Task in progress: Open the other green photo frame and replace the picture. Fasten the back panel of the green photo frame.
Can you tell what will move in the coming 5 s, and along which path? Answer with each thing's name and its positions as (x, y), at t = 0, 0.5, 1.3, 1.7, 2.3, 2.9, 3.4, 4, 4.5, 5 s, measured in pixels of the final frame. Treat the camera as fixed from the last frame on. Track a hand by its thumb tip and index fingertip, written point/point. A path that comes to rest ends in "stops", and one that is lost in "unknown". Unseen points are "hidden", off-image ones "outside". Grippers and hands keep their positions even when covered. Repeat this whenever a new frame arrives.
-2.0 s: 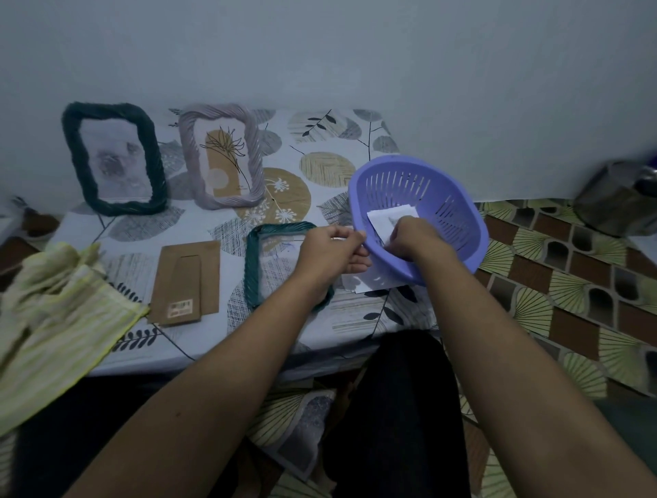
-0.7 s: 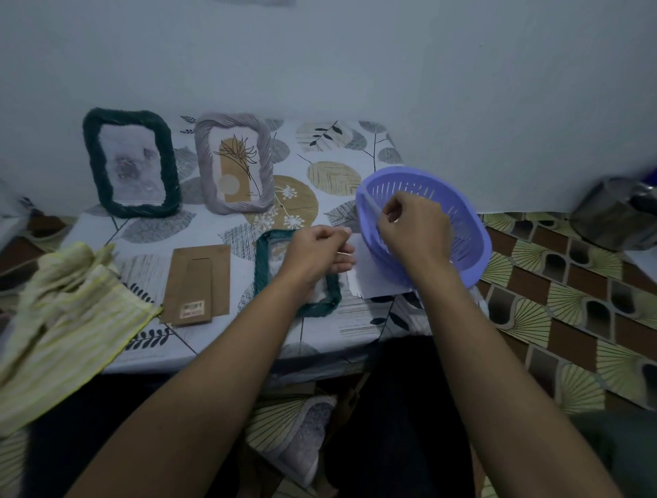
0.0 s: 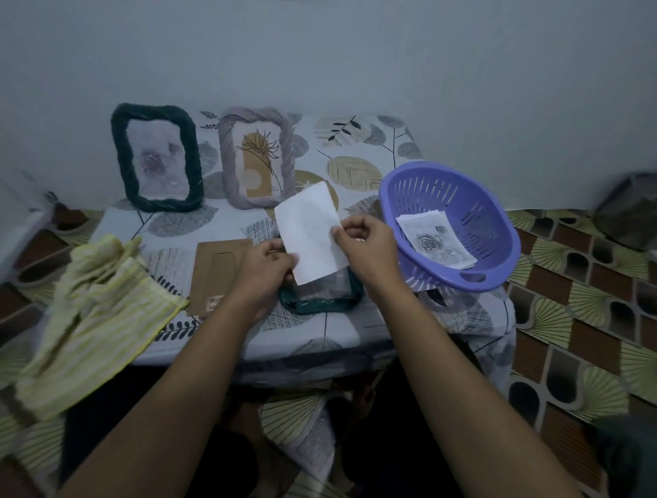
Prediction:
cat picture: (311, 233) (321, 258) (321, 266) (320, 266) (310, 263) (310, 263) (310, 263) (310, 263) hidden hidden
brown cardboard back panel: (218, 274) (218, 274) (218, 274) (218, 274) (218, 274) (218, 278) (240, 229) (318, 254) (320, 263) (320, 269)
left hand: (295, 259)/(295, 250) (307, 266)/(293, 267) (301, 270)/(289, 263) (297, 267)/(289, 261) (250, 255)/(255, 258) (199, 275)/(196, 281) (218, 233)/(210, 227) (300, 255)/(291, 252) (302, 265)/(292, 261) (304, 271)/(295, 266)
right hand: (335, 227)/(340, 230) (344, 263)/(349, 263) (341, 270)/(351, 259) (342, 268)/(349, 260) (305, 261)/(300, 256) (248, 285)/(251, 288) (281, 245)/(271, 241) (349, 265)/(348, 258) (350, 274)/(350, 267) (342, 283)/(345, 280)

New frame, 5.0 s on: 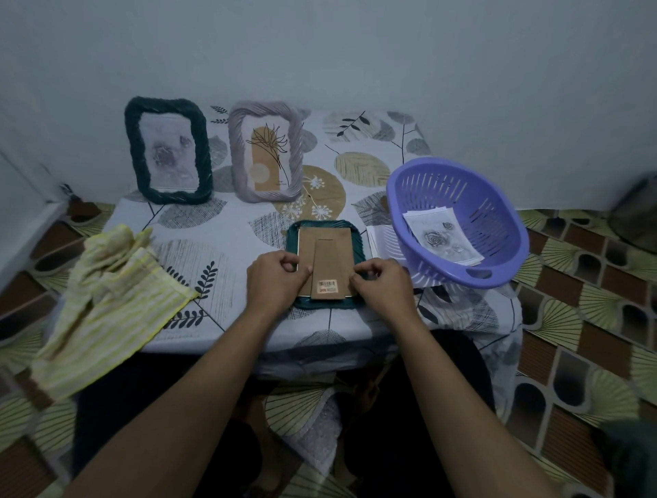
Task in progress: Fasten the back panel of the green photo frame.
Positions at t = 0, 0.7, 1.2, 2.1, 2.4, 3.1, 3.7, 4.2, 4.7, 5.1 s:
brown cardboard back panel: (325, 263) (324, 264) (321, 263) (315, 265) stops
left hand: (310, 264)/(300, 259) (304, 257)/(299, 253) (290, 243)/(297, 243) (303, 258)/(290, 267) (306, 263)/(292, 267) (296, 224)/(291, 221) (293, 226)/(295, 227) (287, 225)/(295, 225) (309, 267)/(282, 234) (313, 275)/(282, 234)
right hand: (347, 277)/(350, 274) (345, 276)/(347, 261) (350, 259)/(348, 249) (327, 252)/(328, 234) (314, 256)/(317, 234) (313, 257)/(315, 237) (313, 258)/(315, 237) (312, 258)/(314, 238) (323, 253)/(314, 237) (324, 254)/(314, 236)

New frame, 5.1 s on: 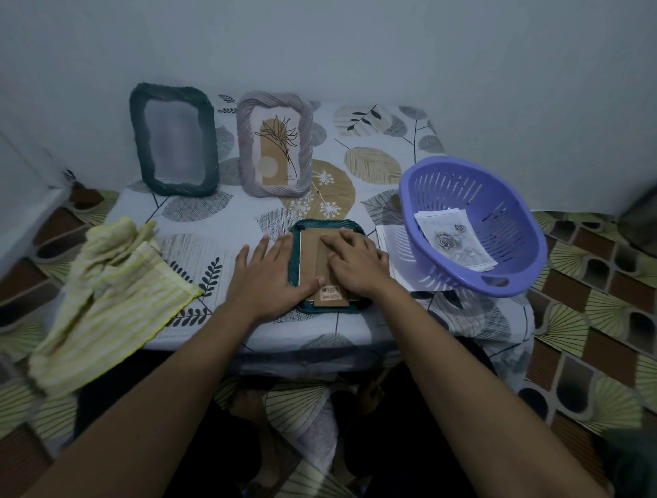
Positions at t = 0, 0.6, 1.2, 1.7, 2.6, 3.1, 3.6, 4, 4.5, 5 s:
left hand: (322, 276)/(289, 231) (322, 276)/(289, 230) (323, 277)/(290, 230) (323, 277)/(290, 230) (323, 277)/(291, 230) (323, 276)/(289, 232) (302, 263)/(297, 233) (303, 303)/(304, 264) (307, 299)/(316, 276) (307, 297)/(307, 291)
right hand: (332, 254)/(322, 234) (352, 238)/(360, 228) (352, 238)/(360, 228) (350, 233)/(363, 227) (350, 234)/(355, 230) (341, 248)/(355, 241) (341, 250)/(357, 239) (338, 252)/(348, 232) stops

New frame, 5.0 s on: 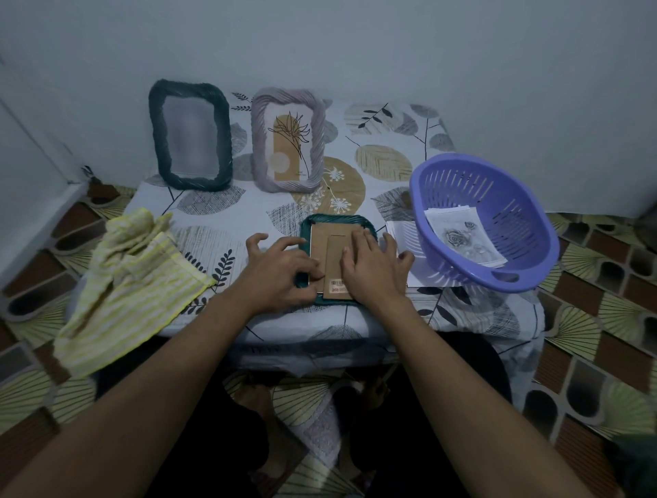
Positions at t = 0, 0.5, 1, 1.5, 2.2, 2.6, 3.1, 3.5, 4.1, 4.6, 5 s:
green twisted-rim photo frame: (337, 260) (337, 260) (337, 260) (337, 260) (337, 260) (337, 260) (337, 260) (337, 260) (312, 250) (291, 230) (323, 243)
brown cardboard back panel: (334, 260) (334, 260) (334, 260) (334, 260) (334, 260) (334, 260) (334, 260) (334, 260) (310, 249) (296, 234) hidden
left hand: (317, 289)/(317, 283) (316, 250)/(294, 223) (332, 268)/(297, 229) (332, 269)/(296, 230) (332, 268)/(297, 230) (332, 268)/(297, 231) (332, 268)/(298, 231) (332, 268)/(298, 232) (278, 236)/(291, 224) (278, 197)/(288, 197) (302, 237)/(308, 235)
right hand: (348, 246)/(358, 228) (347, 246)/(358, 228) (356, 254)/(358, 228) (372, 277)/(382, 266) (372, 288)/(376, 286) (370, 291)/(367, 288) (384, 277)/(367, 274) (358, 263)/(356, 249) (325, 259)/(322, 238) (304, 229)/(291, 227) (342, 213)/(318, 221)

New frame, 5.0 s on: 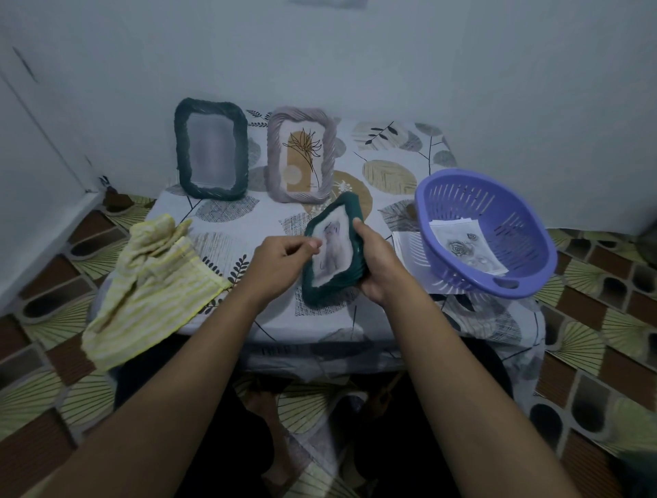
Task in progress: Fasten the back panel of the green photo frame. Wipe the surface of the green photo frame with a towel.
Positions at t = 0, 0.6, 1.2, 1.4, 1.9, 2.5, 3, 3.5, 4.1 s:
green twisted-rim photo frame: (334, 249) (313, 264) (311, 264) (314, 261) (333, 238) (314, 228) (310, 233) (312, 223) (324, 218)
cat picture: (333, 246) (313, 261) (311, 261) (314, 258) (332, 235) (322, 224) (315, 203) (313, 190) (324, 217)
yellow striped towel: (152, 285) (145, 287) (198, 265) (212, 269) (245, 257) (266, 234) (267, 249) (273, 250) (293, 266)
left hand: (314, 243)/(320, 241) (238, 271)/(232, 256) (263, 263)/(258, 246) (239, 261)/(232, 240) (237, 221)/(226, 233) (312, 235)/(300, 194) (318, 263)/(318, 219) (329, 269)/(328, 221) (290, 222)/(271, 186)
right hand: (352, 221)/(329, 229) (343, 254)/(338, 260) (340, 240)/(340, 249) (344, 238)/(341, 246) (353, 222)/(343, 218) (344, 207)/(319, 204) (339, 210)/(317, 212) (342, 199)/(320, 202) (357, 197)/(336, 200)

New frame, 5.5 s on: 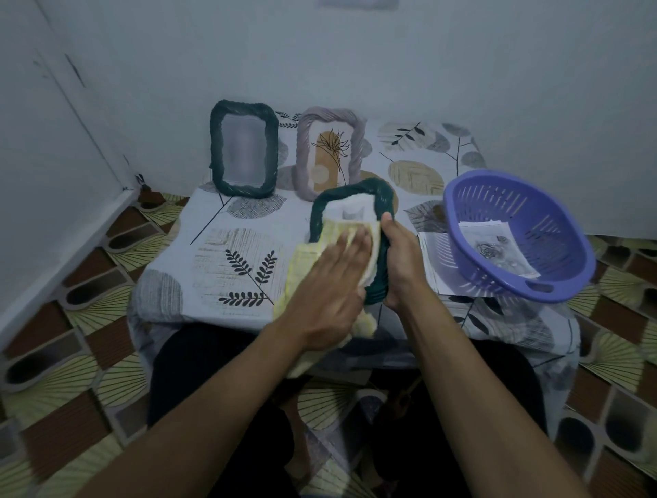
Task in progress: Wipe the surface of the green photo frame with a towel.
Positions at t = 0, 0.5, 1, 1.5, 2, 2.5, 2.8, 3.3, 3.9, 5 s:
green twisted-rim photo frame: (349, 242) (350, 272) (336, 236) (337, 247) (342, 249) (343, 251) (348, 258) (344, 283) (368, 235) (331, 253)
cat picture: (350, 213) (350, 271) (336, 234) (345, 246) (375, 247) (377, 243) (361, 257) (352, 280) (368, 232) (343, 243)
yellow striped towel: (320, 277) (295, 286) (302, 269) (308, 279) (318, 279) (322, 275) (306, 286) (292, 302) (334, 295) (317, 256)
left hand: (362, 286)/(366, 238) (313, 218)/(310, 226) (266, 210)/(267, 216) (316, 223)/(285, 187) (359, 266)/(356, 220) (365, 263)/(353, 213) (336, 263)/(329, 219) (320, 227)/(304, 252) (341, 265)/(318, 223) (316, 206)/(292, 170)
right hand: (380, 217)/(357, 221) (368, 231)/(345, 242) (389, 211)/(360, 215) (389, 200)/(365, 232) (393, 217)/(368, 235) (393, 215)/(375, 239) (400, 217)/(374, 237) (381, 221)/(356, 240) (412, 215)/(393, 211) (371, 212)/(343, 220)

